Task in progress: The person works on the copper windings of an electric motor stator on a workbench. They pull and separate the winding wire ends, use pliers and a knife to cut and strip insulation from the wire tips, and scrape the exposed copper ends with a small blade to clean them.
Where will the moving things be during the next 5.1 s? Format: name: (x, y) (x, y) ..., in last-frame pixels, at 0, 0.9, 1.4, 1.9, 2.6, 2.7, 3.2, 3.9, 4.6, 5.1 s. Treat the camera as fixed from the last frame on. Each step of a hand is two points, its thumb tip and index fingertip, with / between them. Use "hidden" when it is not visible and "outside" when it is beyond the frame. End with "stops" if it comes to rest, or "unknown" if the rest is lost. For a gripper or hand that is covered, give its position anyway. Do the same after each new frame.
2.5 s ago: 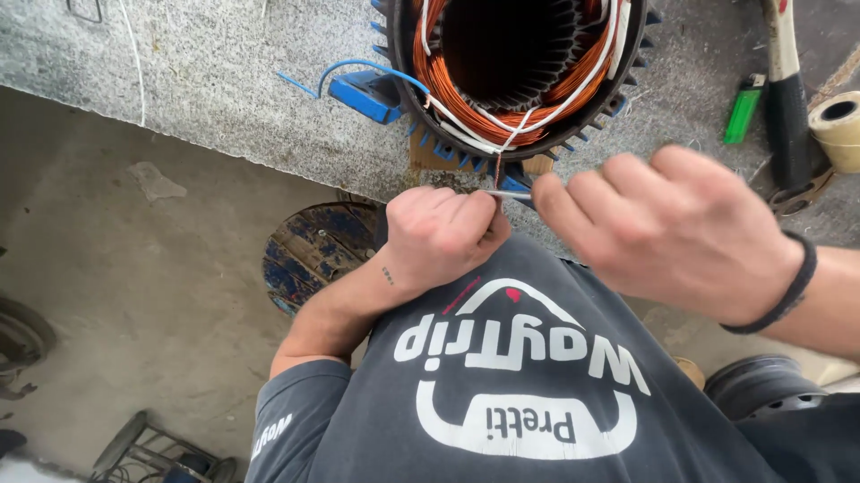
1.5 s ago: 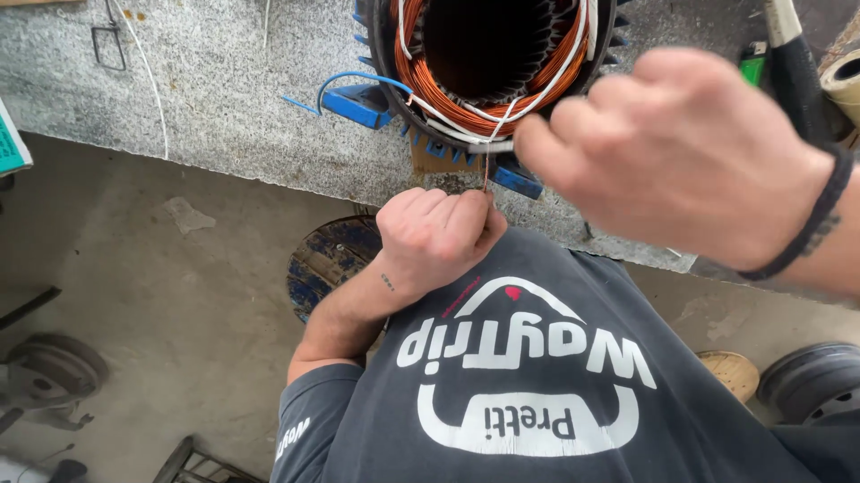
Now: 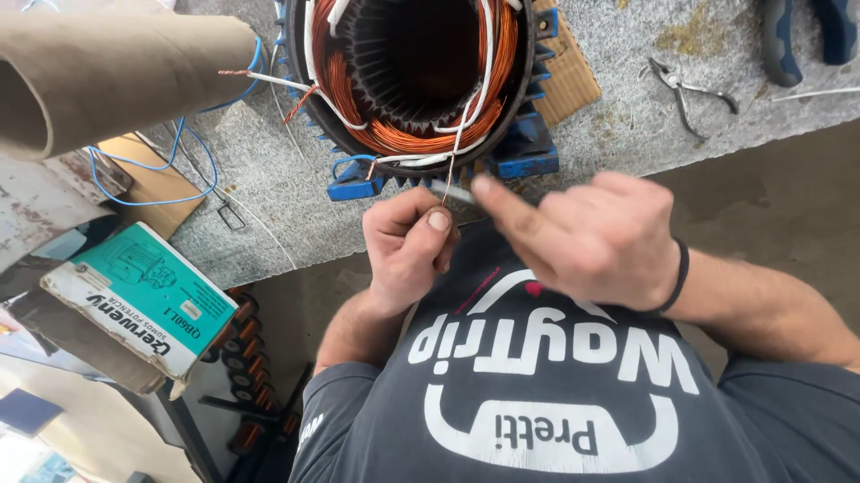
small steel knife: (460, 193) (466, 154) (452, 201) (450, 198) (451, 226) (469, 182) (454, 214) (484, 178) hidden hidden
twisted copper wire lead with white sleeves: (449, 180) (450, 178) (448, 185) (449, 184) (451, 193) (448, 196) (449, 192) (479, 193) hidden hidden
left hand: (441, 212)/(447, 235) (434, 221)/(443, 241) (436, 227)/(440, 247) (435, 228)/(440, 248) (440, 235)/(447, 250) (440, 237)/(446, 252) (438, 236)/(446, 249) (492, 235)/(469, 232) (508, 195)/(489, 224) (513, 209)/(493, 245)
right hand: (511, 204)/(480, 166) (502, 204)/(485, 156) (504, 214)/(482, 171) (501, 211)/(484, 170) (520, 231)/(475, 197) (525, 206)/(488, 174) (520, 224)/(483, 187) (569, 160)/(532, 132) (505, 124)/(508, 100) (548, 167)/(570, 152)

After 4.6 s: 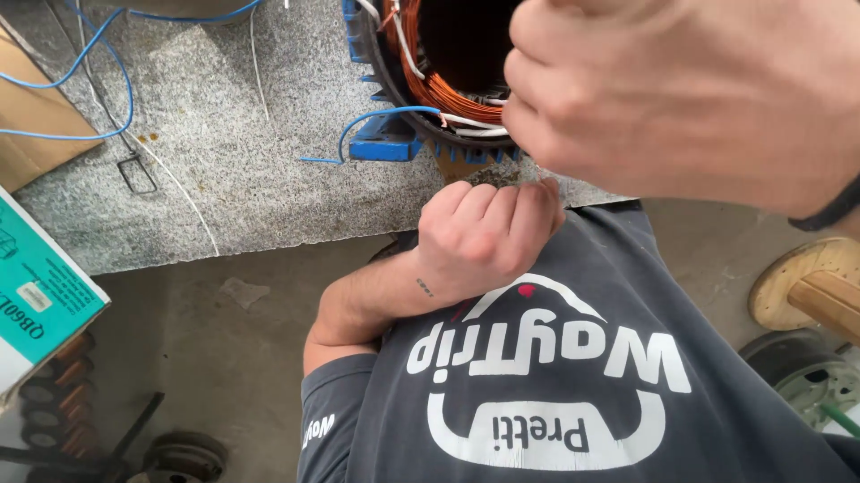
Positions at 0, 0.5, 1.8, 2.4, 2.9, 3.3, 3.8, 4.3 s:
small steel knife: hidden hidden (590, 151) (556, 68) (528, 71) (524, 65) (525, 68) (522, 86)
left hand: (543, 188)/(517, 216) (544, 203)/(518, 238) (535, 140)/(518, 126) (515, 45)/(457, 47) (512, 42)/(451, 46) (504, 40)/(444, 43) (506, 42)/(452, 42) (515, 42)/(456, 45)
right hand: (588, 109)/(604, 85) (613, 161)/(642, 149) (633, 175)/(627, 132) (534, 102)/(559, 68) (530, 103)/(553, 80) (525, 91)/(550, 73) (526, 95)/(546, 78) (524, 102)/(545, 80)

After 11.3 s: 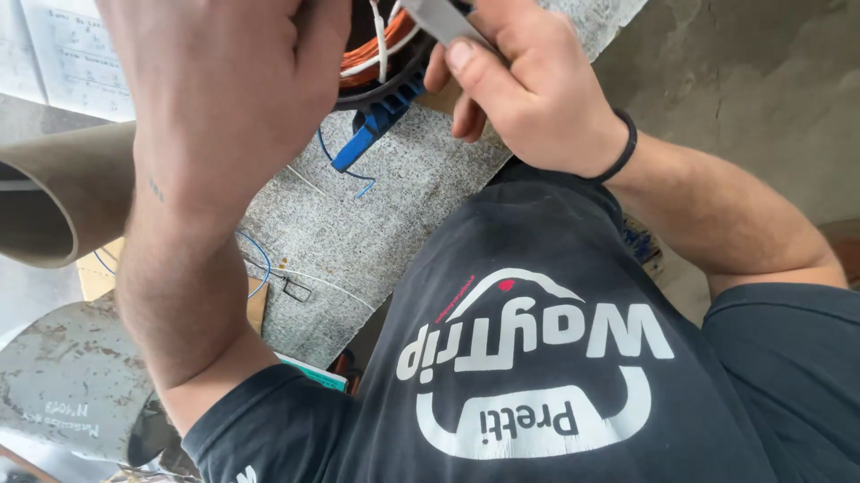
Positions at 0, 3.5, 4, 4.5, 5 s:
small steel knife: (443, 20) (420, 8) (430, 3) (417, 0) outside
left hand: (305, 14)/(311, 22) outside/(320, 11) outside/(321, 28) (335, 6)/(330, 24) outside/(321, 20)
right hand: (462, 48)/(434, 40) (446, 28)/(462, 55) (454, 14)/(481, 51) (449, 4)/(463, 30) outside/(438, 1)

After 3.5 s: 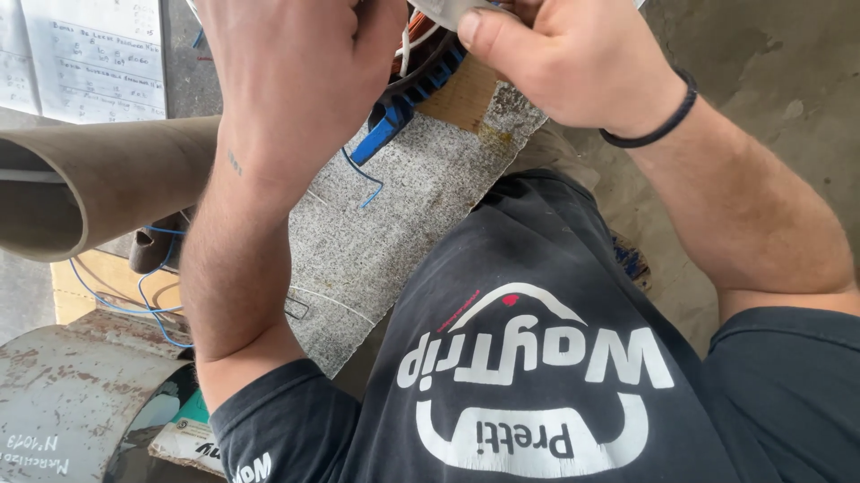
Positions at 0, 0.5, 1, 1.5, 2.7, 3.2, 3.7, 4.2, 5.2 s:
small steel knife: (450, 9) (459, 5) (445, 3) outside (436, 41) (444, 69) (439, 8) (437, 79) (463, 56)
twisted copper wire lead with white sleeves: hidden hidden hidden hidden (419, 66) (416, 58) (398, 67) (405, 79) (470, 80)
left hand: outside/(361, 12) outside/(362, 27) (376, 5)/(369, 24) outside/(366, 17) (396, 41)/(380, 59) (386, 28)/(368, 56) (358, 51)/(346, 79) (393, 95)/(378, 110) (465, 110)/(457, 113)
right hand: (475, 27)/(489, 53) (482, 14)/(505, 49) (476, 6)/(487, 30) outside/(464, 5) outside outside outside (467, 105)/(411, 32) (550, 43)/(465, 29)

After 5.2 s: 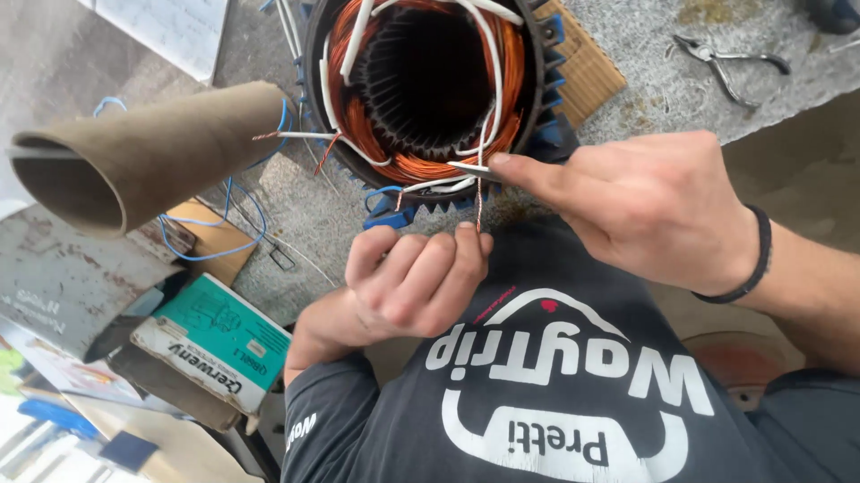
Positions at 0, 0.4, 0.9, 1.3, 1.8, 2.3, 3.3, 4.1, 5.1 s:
small steel knife: (481, 170) (501, 187) (487, 130) (640, 49) (495, 98) (489, 77) (483, 143) (560, 152) (554, 7)
twisted copper wire lead with white sleeves: (480, 196) (498, 167) (489, 159) (476, 158) (466, 116) (472, 103) (480, 87) stops
left hand: (466, 224)/(458, 222) (502, 204)/(488, 205) (495, 197)/(487, 199) (462, 217)/(451, 225) (470, 148)/(451, 163) (468, 144)/(453, 156) (467, 132)/(456, 153) (462, 139)/(429, 126) unknown
right hand: (560, 190)/(493, 157) (600, 178)/(517, 170) (586, 141)/(508, 141) (632, 80)/(617, 19) (541, 127)/(500, 76) (549, 132)/(510, 70) (516, 152)/(468, 164) (595, 180)/(560, 153) (586, 44)/outside

